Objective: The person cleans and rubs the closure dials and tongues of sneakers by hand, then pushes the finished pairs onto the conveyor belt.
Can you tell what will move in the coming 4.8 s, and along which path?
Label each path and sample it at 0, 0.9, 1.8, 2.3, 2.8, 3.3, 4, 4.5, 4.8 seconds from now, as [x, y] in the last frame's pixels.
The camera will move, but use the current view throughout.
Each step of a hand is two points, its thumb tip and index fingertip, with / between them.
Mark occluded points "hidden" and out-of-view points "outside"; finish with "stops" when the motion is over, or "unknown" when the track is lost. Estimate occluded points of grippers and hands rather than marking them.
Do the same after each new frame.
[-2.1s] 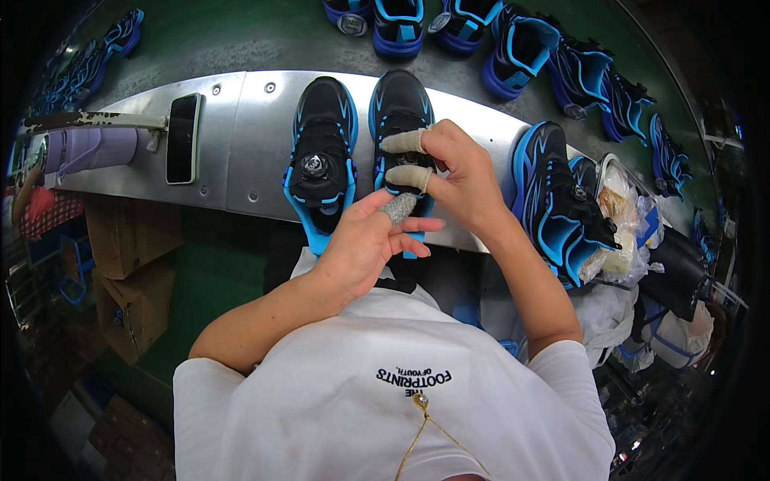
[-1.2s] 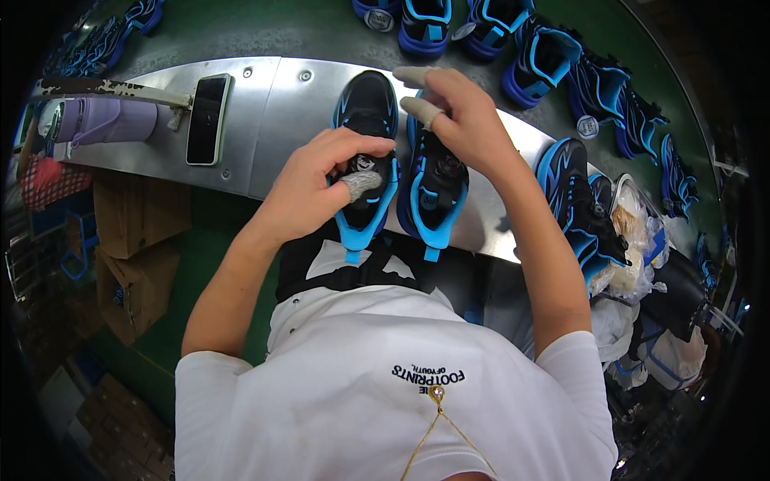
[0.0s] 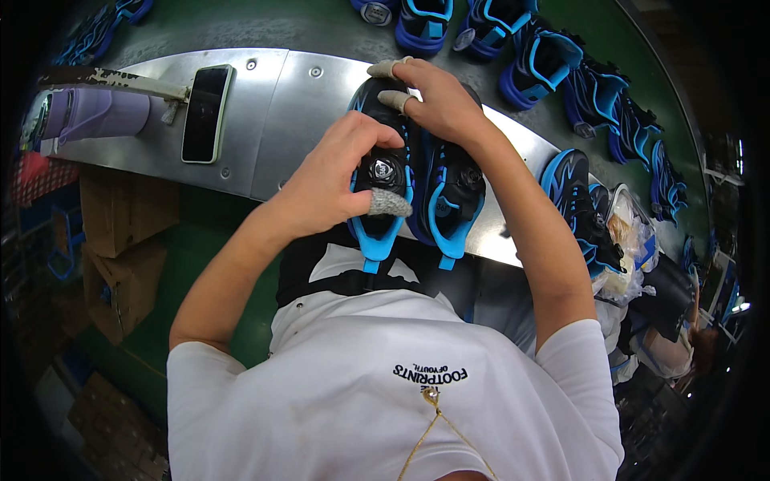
black and blue sneaker: [381, 168] [372, 163] [382, 178] [387, 168] [380, 177] [380, 172] [381, 176] [406, 157] [454, 45]
black and blue sneaker: [454, 180] [454, 180] [454, 180] [454, 180] [454, 180] [454, 180] [454, 180] [465, 169] [518, 84]
black and blue sneaker: [493, 26] [493, 26] [493, 26] [493, 26] [493, 26] [493, 26] [493, 26] outside [509, 9]
black and blue sneaker: [539, 65] [539, 65] [539, 65] [539, 65] [539, 65] [539, 65] [539, 65] [480, 18] [542, 61]
left hand: [396, 194]/[407, 150] [352, 203]/[374, 200] [392, 190]/[367, 157] [384, 188]/[374, 162] [377, 189]/[374, 166] [367, 198]/[358, 170] [369, 196]/[367, 167] [423, 258]/[440, 226] [466, 144]/[461, 113]
right hand: [389, 97]/[375, 69] [376, 184]/[365, 155] [411, 196]/[386, 146] [394, 198]/[393, 158] [396, 197]/[395, 154] [391, 201]/[386, 146] [370, 178]/[366, 141] [394, 13]/[427, 5] [517, 50]/[532, 46]

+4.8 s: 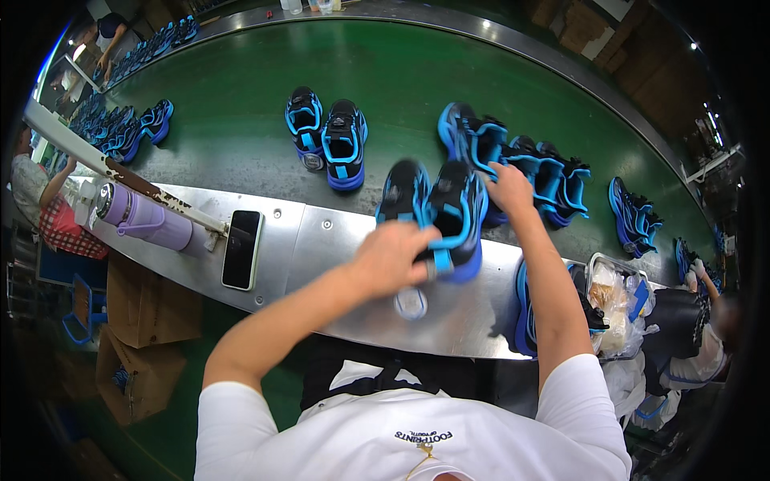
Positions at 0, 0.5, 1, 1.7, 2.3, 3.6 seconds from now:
black and blue sneaker: [403, 210] [333, 133] [335, 186] stops
black and blue sneaker: [457, 219] [374, 134] [379, 180] stops
black and blue sneaker: [469, 136] [471, 165] [400, 278] [406, 291] [414, 288] [401, 289]
black and blue sneaker: [503, 174] [499, 205] [436, 314] [436, 323] [442, 329] [438, 329]
left hand: [439, 270]/[432, 246] [360, 192]/[361, 170] [380, 269]/[380, 233] [376, 301]/[408, 285] [392, 318]/[422, 294] [404, 295]/[419, 271]
right hand: [477, 176]/[490, 166] [479, 194]/[489, 190] [440, 364]/[433, 328] [445, 340]/[437, 309] [447, 357]/[435, 336] [438, 358]/[428, 341]

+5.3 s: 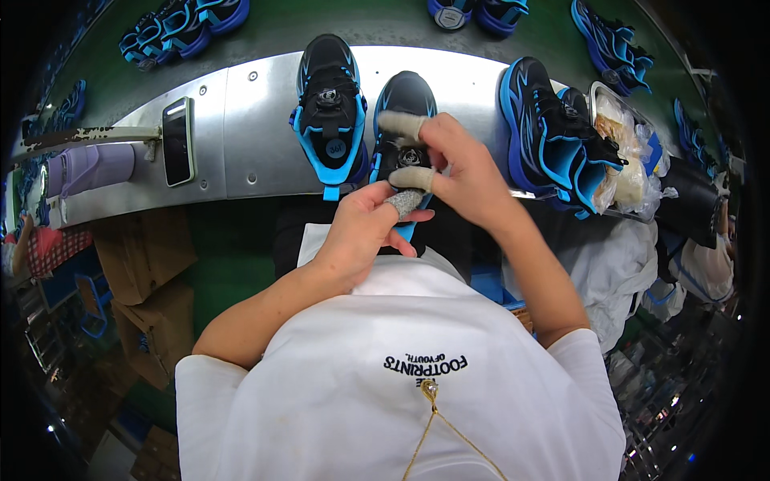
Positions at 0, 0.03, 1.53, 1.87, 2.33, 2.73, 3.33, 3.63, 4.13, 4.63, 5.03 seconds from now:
black and blue sneaker: [330, 114] [330, 114] [330, 114] [330, 114] [340, 115] [337, 118] [336, 118] [334, 117] [333, 111] [345, 143] [241, 24]
black and blue sneaker: [404, 150] [404, 151] [400, 151] [395, 156] [395, 156] [395, 156] [395, 156] [395, 156] [395, 156] [411, 156] [318, 27]
left hand: [406, 197]/[421, 191] [407, 198]/[421, 192] [399, 201]/[410, 205] [345, 118]/[346, 88] [338, 121]/[351, 90] [329, 121]/[341, 85] [335, 118]/[341, 81] [336, 125]/[341, 93] [359, 232]/[409, 187] [389, 248]/[413, 223] [294, 18]/[283, 44]
right hand: [408, 175]/[393, 141] [407, 181]/[390, 147] [393, 169]/[395, 115] [373, 76]/[373, 44] [324, 56]/[329, 36] [320, 53]/[328, 40] [319, 52]/[323, 38] [317, 52]/[320, 37] [317, 47]/[322, 34] [402, 66]/[400, 54] [445, 37]/[437, 29]

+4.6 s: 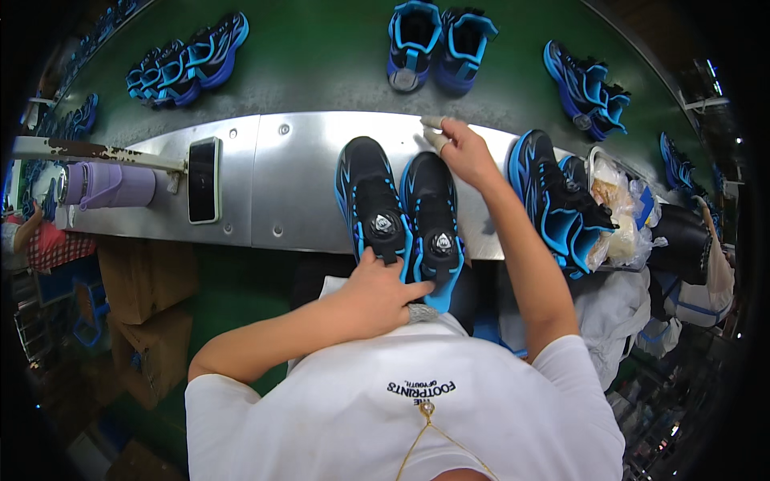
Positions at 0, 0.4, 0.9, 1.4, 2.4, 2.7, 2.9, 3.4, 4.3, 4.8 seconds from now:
black and blue sneaker: [374, 210] [287, 79] [220, 59] stops
black and blue sneaker: [433, 228] [361, 97] [281, 57] stops
black and blue sneaker: [411, 43] [411, 43] [408, 36] [364, 175] [360, 188] [375, 189] [383, 189] [389, 192] [401, 202] [410, 202]
black and blue sneaker: [463, 51] [463, 51] [456, 43] [429, 172] [437, 203] [442, 201] [448, 201] [456, 209] [466, 214] [476, 218]
left hand: [406, 306]/[428, 285] [338, 84]/[322, 105] [406, 72]/[411, 53] [374, 251]/[384, 232] [395, 199]/[413, 163] [407, 220]/[418, 195] [416, 227]/[426, 189] [420, 197]/[425, 168] [430, 196]/[439, 169] [435, 200]/[443, 161]
right hand: [426, 137]/[424, 124] [467, 114]/[460, 104] [448, 74]/[445, 49] [449, 258]/[435, 237] [462, 201]/[449, 167] [471, 227]/[445, 201] [451, 236]/[443, 195] [456, 230]/[451, 194] [478, 217]/[468, 189] [481, 223]/[472, 187]

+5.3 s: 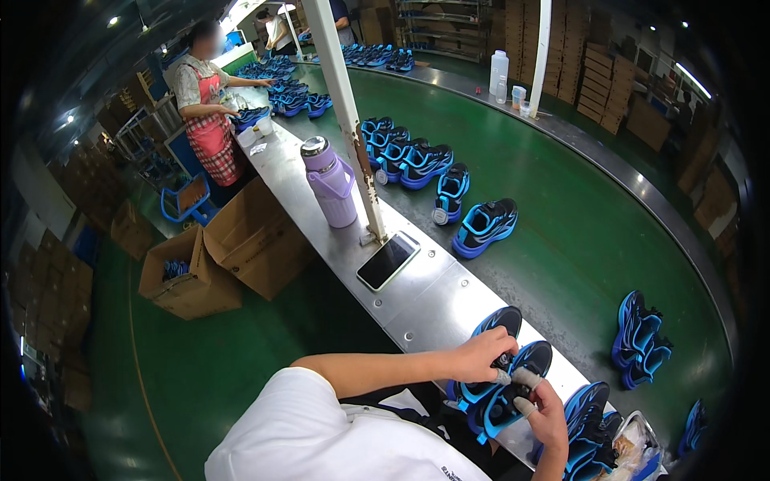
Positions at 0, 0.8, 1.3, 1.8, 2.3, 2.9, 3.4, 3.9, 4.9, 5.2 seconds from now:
black and blue sneaker: [486, 354] [474, 328] [474, 328] [474, 328] [474, 328] [474, 328] [474, 328] [467, 329] stops
black and blue sneaker: [514, 390] [498, 358] [494, 362] [495, 362] [493, 361] [494, 361] [492, 360] [486, 368] stops
left hand: [496, 367]/[514, 357] [480, 382]/[485, 390] [473, 390]/[486, 390] [475, 388]/[487, 389] [474, 388]/[484, 388] [470, 390]/[482, 390] [473, 383]/[483, 387] [463, 340]/[480, 325] [467, 344]/[480, 327] [448, 338]/[454, 337]
right hand: [516, 401]/[520, 380] [490, 370]/[498, 347] [481, 378]/[487, 351] [487, 373]/[494, 351] [489, 372]/[500, 338] [480, 372]/[491, 352] [479, 373]/[492, 353] [524, 337]/[527, 322] [504, 324]/[501, 312] [477, 338]/[474, 312]

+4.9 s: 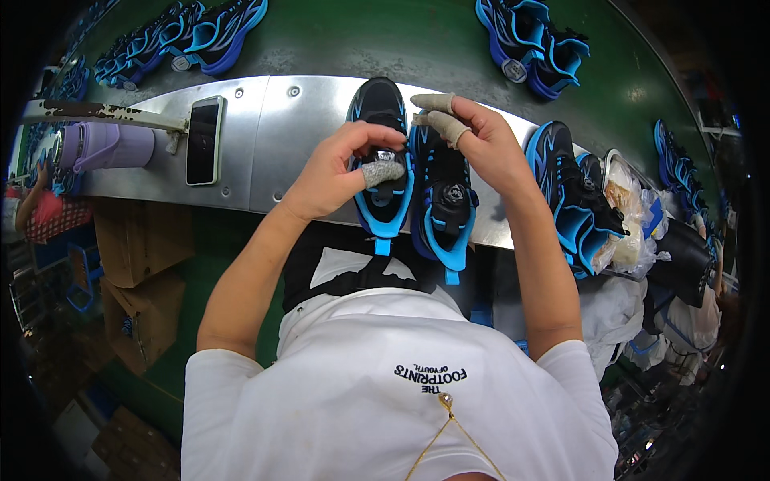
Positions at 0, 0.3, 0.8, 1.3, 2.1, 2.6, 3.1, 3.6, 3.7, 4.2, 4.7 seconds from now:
black and blue sneaker: [380, 159] [382, 158] [377, 163] [378, 160] outside stops
black and blue sneaker: [444, 192] [444, 192] [444, 192] [446, 195] [344, 2] stops
black and blue sneaker: [510, 34] [510, 34] [510, 34] [510, 34] [492, 15] [433, 106] [412, 141] [416, 139] [422, 138] [426, 143] [418, 145]
black and blue sneaker: [557, 63] [557, 63] [557, 63] [557, 63] [537, 51] [471, 158] [456, 177] [453, 180] [456, 182] stops
left hand: [398, 176]/[401, 140] [368, 182]/[375, 173] [367, 196]/[383, 197] [427, 257]/[438, 230] [482, 40]/[496, 18] [370, 190]/[389, 176] [386, 133]/[408, 100] [379, 157]/[415, 144] [384, 166]/[417, 155] [393, 153]/[418, 128] [399, 149]/[421, 137]
right hand: [432, 120]/[418, 104] [408, 161]/[379, 128] [386, 179]/[357, 137] [417, 128]/[407, 97] [531, 72]/[532, 46] [455, 245]/[446, 219] [479, 186]/[475, 147] [461, 214]/[451, 172] [465, 221]/[451, 185] [431, 220]/[442, 162] [469, 190]/[460, 155]

